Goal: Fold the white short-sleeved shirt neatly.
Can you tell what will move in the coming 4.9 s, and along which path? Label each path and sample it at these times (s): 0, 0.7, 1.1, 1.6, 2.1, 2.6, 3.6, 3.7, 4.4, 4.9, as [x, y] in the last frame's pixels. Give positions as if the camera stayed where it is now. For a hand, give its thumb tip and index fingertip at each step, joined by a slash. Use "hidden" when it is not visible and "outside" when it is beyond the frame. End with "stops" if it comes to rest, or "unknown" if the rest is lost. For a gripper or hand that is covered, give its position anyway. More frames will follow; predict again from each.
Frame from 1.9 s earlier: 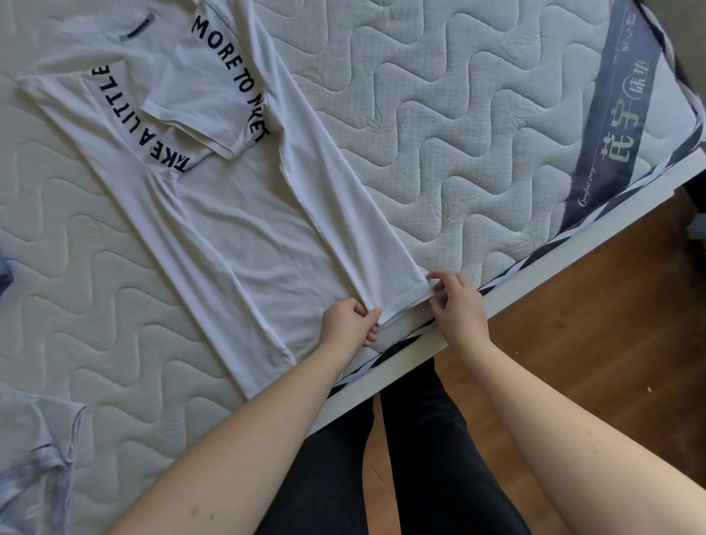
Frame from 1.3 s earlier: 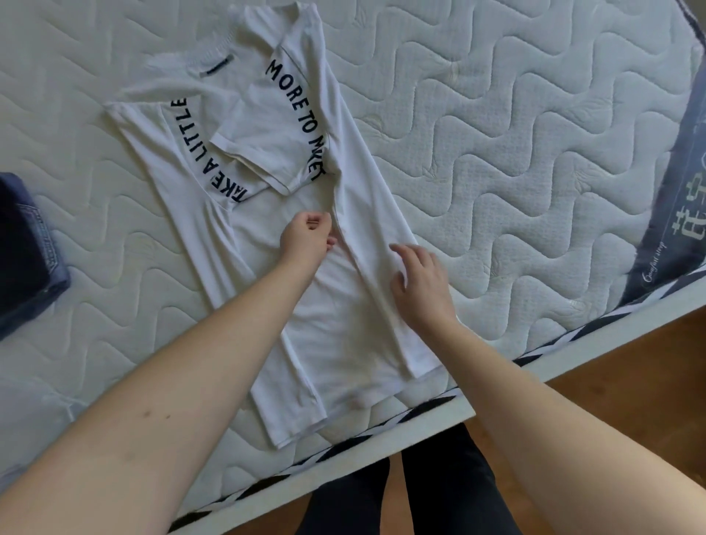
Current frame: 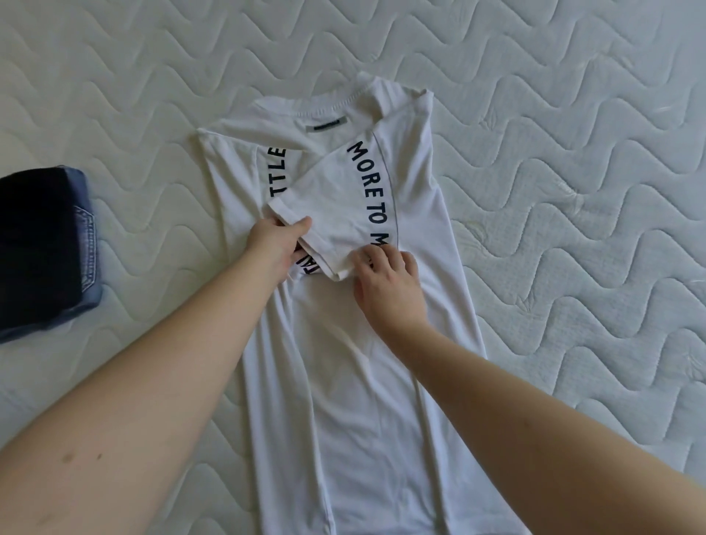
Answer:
white short-sleeved T-shirt with black lettering: [342, 303] [347, 305] [349, 301] [346, 304] [343, 299] [345, 298] [344, 298] [343, 298] [352, 303] [356, 298]
left hand: [309, 221]/[302, 218] [308, 233]/[278, 213] [379, 154]/[371, 135] [446, 120]/[421, 98] [415, 85]/[411, 98] [411, 107]/[401, 100] [323, 187]/[307, 187] [313, 181]/[299, 179] [354, 311]/[347, 272] [358, 477]/[356, 430]
right hand: [368, 281]/[362, 262] [373, 294]/[377, 260] [424, 239]/[439, 206] [429, 204]/[435, 216] [448, 204]/[445, 224] [441, 221]/[456, 219] [363, 284]/[353, 251] [356, 270]/[350, 262] [353, 378]/[354, 332] [377, 521]/[377, 466]

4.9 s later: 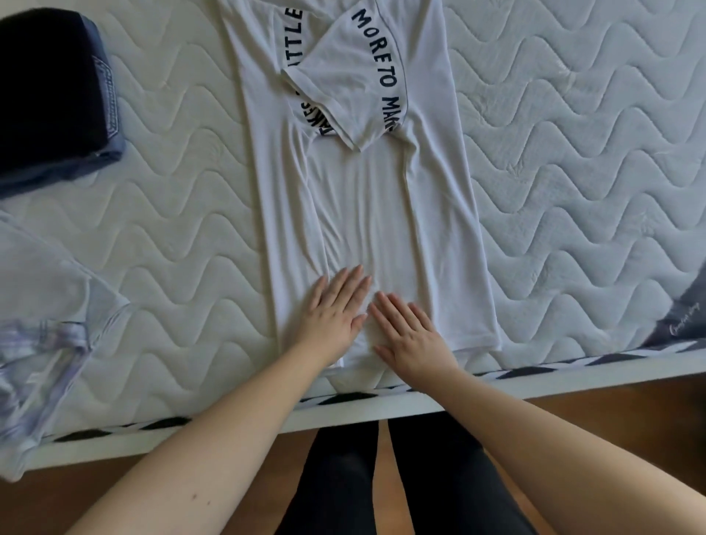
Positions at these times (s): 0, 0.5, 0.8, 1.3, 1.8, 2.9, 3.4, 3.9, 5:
white short-sleeved T-shirt with black lettering: [364, 165] [364, 163] [364, 163] [363, 162] [385, 275] [394, 342] [379, 287] [373, 264] [376, 257]
left hand: [362, 311]/[361, 277] [323, 370]/[310, 334] [315, 372]/[326, 339] [302, 371]/[316, 345] [312, 496]/[349, 467] [261, 488]/[259, 496] [249, 324]/[247, 328] [273, 220]/[290, 228] [265, 160]/[268, 158]
right hand: [377, 343]/[378, 307] [457, 365]/[443, 327] [453, 353]/[427, 318] [480, 348]/[457, 330] [533, 476]/[519, 463] [636, 484]/[582, 461] [605, 303]/[545, 291] [522, 199]/[463, 211] [451, 148]/[452, 120]

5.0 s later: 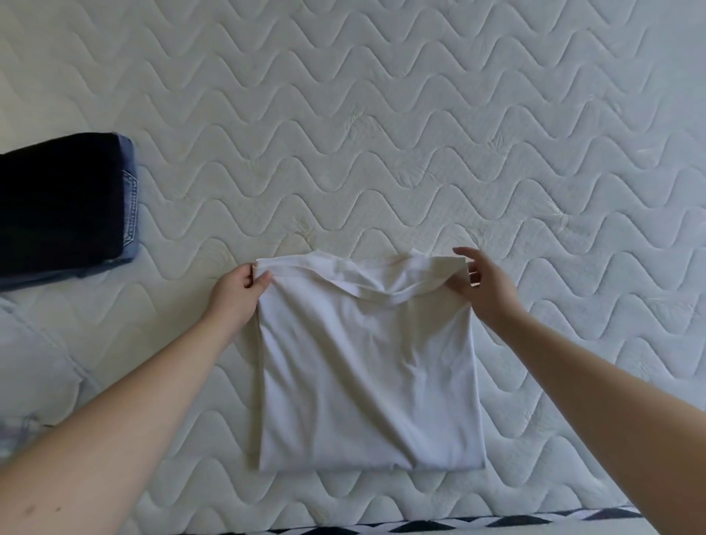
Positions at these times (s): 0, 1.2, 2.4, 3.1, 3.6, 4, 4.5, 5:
white short-sleeved T-shirt with black lettering: [370, 362] [369, 354] [360, 254] [362, 273] [365, 281] stops
left hand: [268, 275]/[272, 273] [267, 256]/[258, 266] [238, 185]/[234, 176] [276, 378]/[290, 369] [263, 351]/[255, 341] [263, 347]/[260, 349] [266, 354]/[270, 353] [278, 347]/[284, 342]
right hand: [447, 281]/[449, 255] [458, 251]/[459, 252] [490, 194]/[481, 187] [469, 358]/[451, 339] [477, 342]/[477, 327] [473, 339]/[472, 345] [481, 335]/[476, 334] [472, 334]/[463, 336]

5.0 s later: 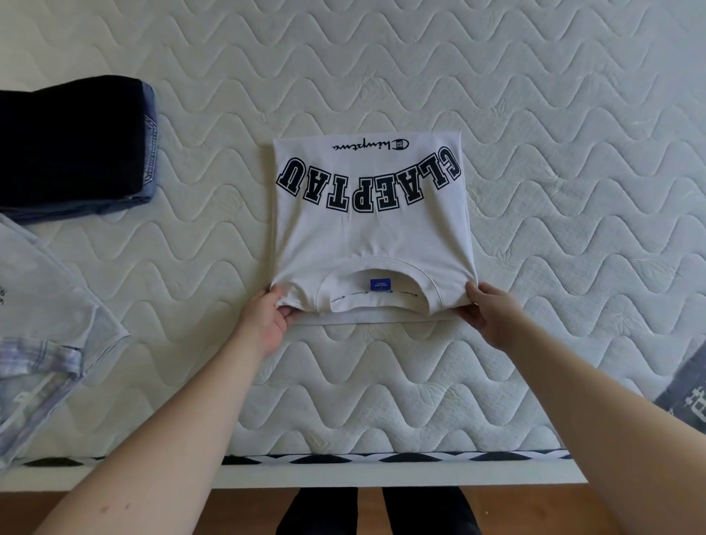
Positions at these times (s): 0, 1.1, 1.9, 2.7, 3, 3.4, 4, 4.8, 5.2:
white short-sleeved T-shirt with black lettering: [373, 226] [368, 247] outside outside outside outside outside outside outside
left hand: [284, 287]/[290, 283] [259, 270]/[266, 270] outside unknown
right hand: [466, 284]/[457, 286] [480, 268]/[480, 274] [486, 501]/[473, 495] outside outside outside outside outside outside

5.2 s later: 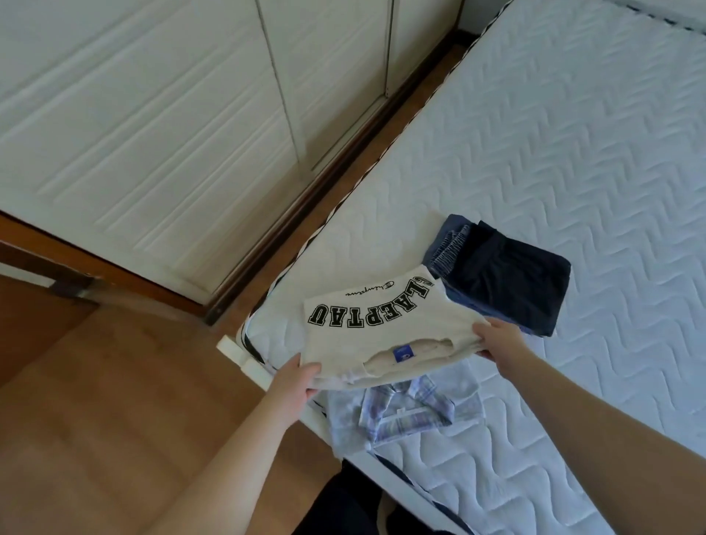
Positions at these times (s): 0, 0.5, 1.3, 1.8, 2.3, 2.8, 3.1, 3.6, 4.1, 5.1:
white short-sleeved T-shirt with black lettering: [388, 331] [398, 349] [390, 358] [391, 359] [421, 396] [523, 413] [490, 412] [463, 426] stops
left hand: [321, 368]/[324, 357] [338, 405]/[336, 386] [346, 423]/[343, 424] [350, 419]/[347, 407] [357, 427]/[358, 417] [440, 387]/[443, 374] [415, 393]/[417, 383] [377, 422]/[373, 421] [396, 449]/[395, 433] [433, 352]/[434, 345]
right hand: [475, 328]/[470, 323] [489, 358]/[484, 351] [466, 392]/[476, 388] [466, 391]/[471, 386] [511, 419]/[508, 415] [645, 470]/[640, 461] [571, 501]/[570, 492] outside outside [576, 451]/[572, 439]

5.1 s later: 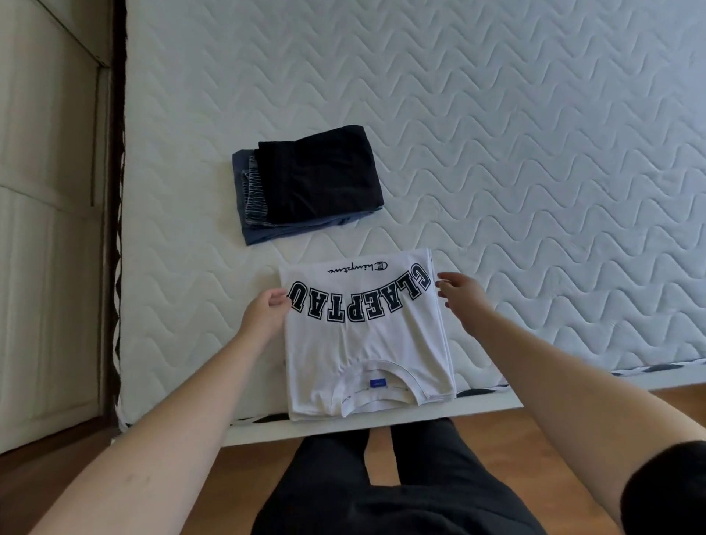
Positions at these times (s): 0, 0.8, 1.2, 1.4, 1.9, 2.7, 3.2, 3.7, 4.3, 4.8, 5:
white short-sleeved T-shirt with black lettering: [366, 334] [365, 339] [367, 342] [370, 359] stops
stack of folded black pants and blue jeans: [309, 182] [309, 182] [309, 182] [309, 182] [311, 183] [313, 177] [334, 191] [361, 286] [364, 300] stops
left hand: [289, 301]/[287, 294] [291, 281]/[285, 284] [288, 272]/[277, 267] [273, 234]/[257, 230] [261, 183]/[238, 209] [286, 192]/[268, 183] [288, 207]/[272, 188] [312, 300]/[294, 281] [312, 317]/[290, 313] [314, 321]/[307, 311] [316, 325]/[307, 308]
right hand: [441, 286]/[437, 277] [421, 252]/[424, 258] [425, 244]/[430, 243] [406, 216]/[413, 213] [356, 181]/[373, 181] [353, 178]/[363, 166] [387, 196]/[397, 181] [417, 292]/[425, 277] [415, 301]/[427, 295] [414, 301]/[423, 290] [415, 305]/[423, 289]

